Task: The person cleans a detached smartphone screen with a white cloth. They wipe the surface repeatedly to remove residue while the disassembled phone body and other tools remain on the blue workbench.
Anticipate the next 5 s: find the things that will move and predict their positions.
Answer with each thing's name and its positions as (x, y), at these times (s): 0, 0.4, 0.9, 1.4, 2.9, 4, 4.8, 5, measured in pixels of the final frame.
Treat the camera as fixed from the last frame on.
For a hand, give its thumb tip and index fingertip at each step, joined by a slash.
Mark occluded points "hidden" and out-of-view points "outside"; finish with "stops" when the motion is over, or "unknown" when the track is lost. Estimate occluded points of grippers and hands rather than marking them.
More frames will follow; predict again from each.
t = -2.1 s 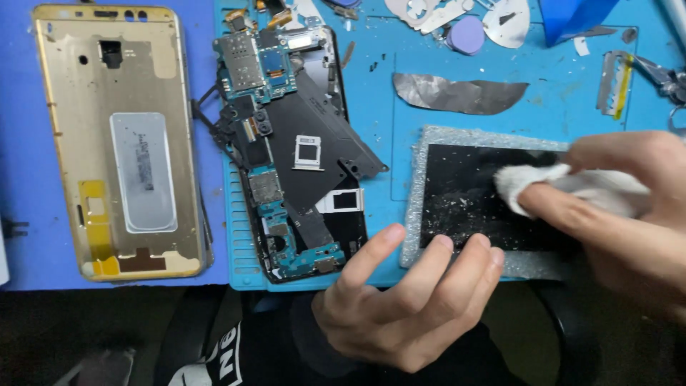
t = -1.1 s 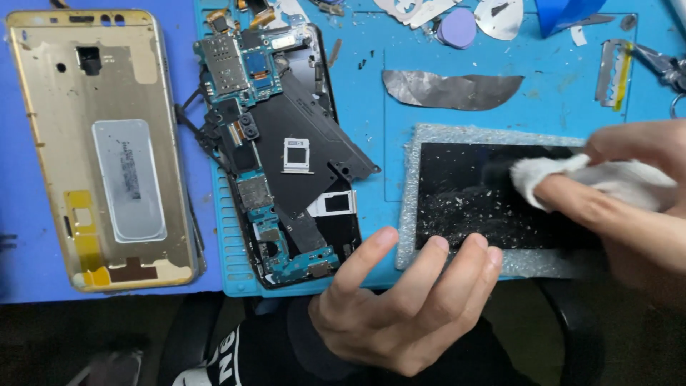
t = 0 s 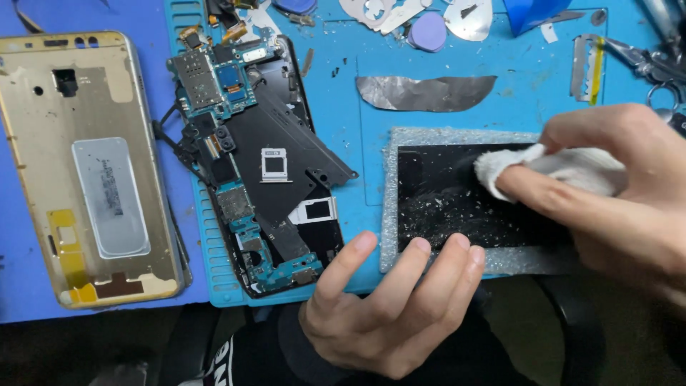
white cleaning cloth: (552, 168) (573, 178) (554, 182) (561, 180) (578, 171) (592, 185) (586, 192) (551, 176)
right hand: (513, 186)/(548, 140) (527, 205)/(569, 210) (512, 192)/(556, 150) (517, 205)/(557, 213) (524, 189)/(561, 190) (564, 180)/(568, 208) (531, 220)/(558, 217) (531, 209)/(551, 200)

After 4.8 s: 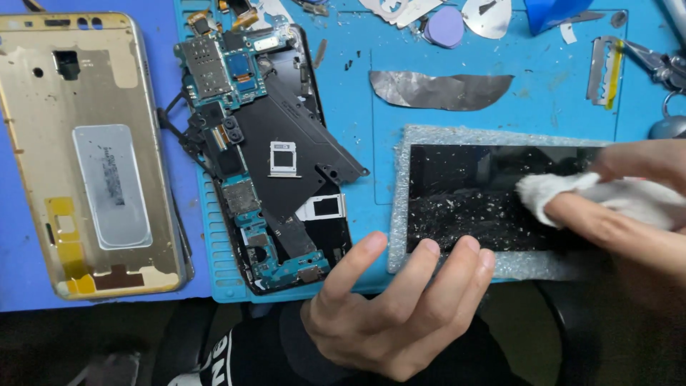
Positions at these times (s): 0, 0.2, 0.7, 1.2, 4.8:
white cleaning cloth: (600, 194) (565, 177) (558, 169) (579, 169) (589, 170)
right hand: (542, 221)/(570, 219) (543, 210)/(564, 202) (521, 196)/(547, 201) (546, 202)/(548, 174) (565, 206)/(556, 153)

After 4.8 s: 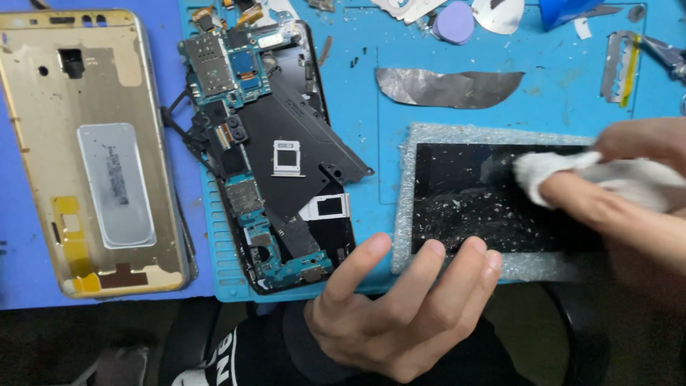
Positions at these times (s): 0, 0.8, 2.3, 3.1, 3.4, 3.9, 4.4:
white cleaning cloth: (600, 175) hidden (580, 202) (570, 194) (585, 198) (557, 197) (553, 193)

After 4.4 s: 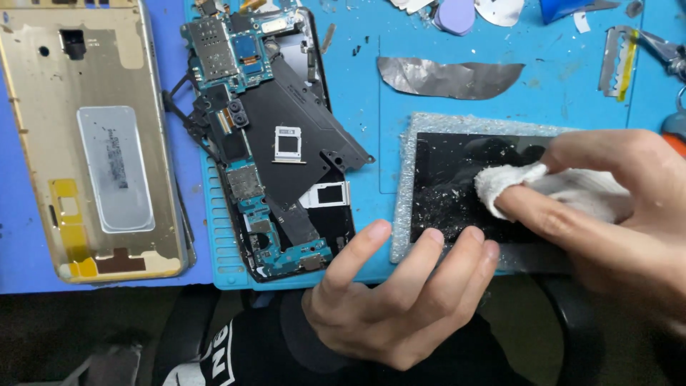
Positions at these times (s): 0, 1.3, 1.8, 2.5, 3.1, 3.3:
white cleaning cloth: (554, 186) (614, 190) (594, 188) (611, 170) (601, 175) (621, 173)
right hand: (523, 208)/(549, 205) (578, 211)/(584, 180) (623, 219)/(601, 197) (549, 183)/(575, 176) (567, 215)/(558, 194) (557, 208)/(554, 194)

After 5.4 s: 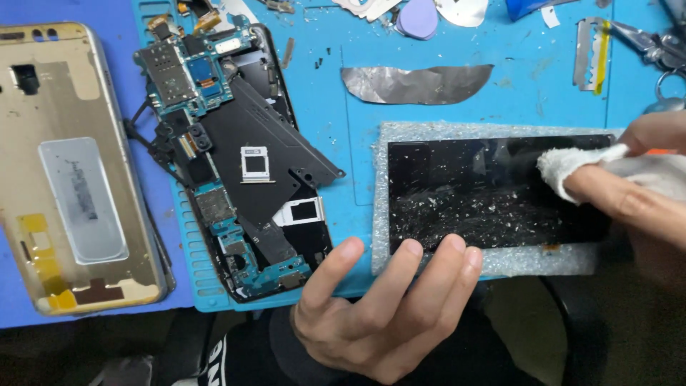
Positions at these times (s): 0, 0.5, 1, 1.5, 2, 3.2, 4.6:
white cleaning cloth: (620, 168) (611, 173) (594, 180) (537, 185) (615, 185) (552, 185) (555, 179)

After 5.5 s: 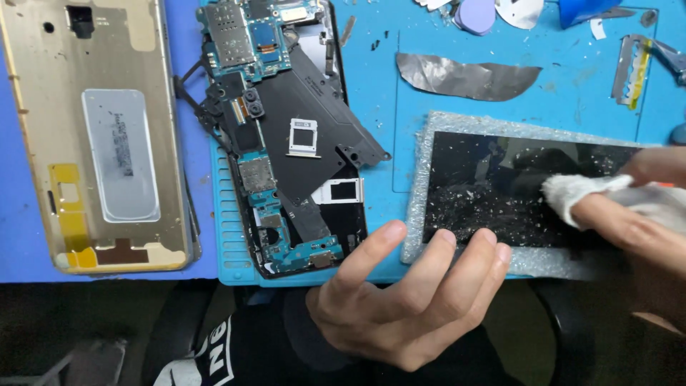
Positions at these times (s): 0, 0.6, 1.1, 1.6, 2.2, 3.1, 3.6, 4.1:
white cleaning cloth: (624, 197) (659, 198) (656, 203) (624, 210) (667, 206) (680, 206) (635, 210) (630, 202)
right hand: (661, 152)/(607, 138) (562, 212)/(595, 210) (578, 218)/(597, 218) (578, 230)/(603, 234) (581, 231)/(570, 199) (571, 220)/(599, 225) (592, 225)/(615, 228) (645, 215)/(622, 181)

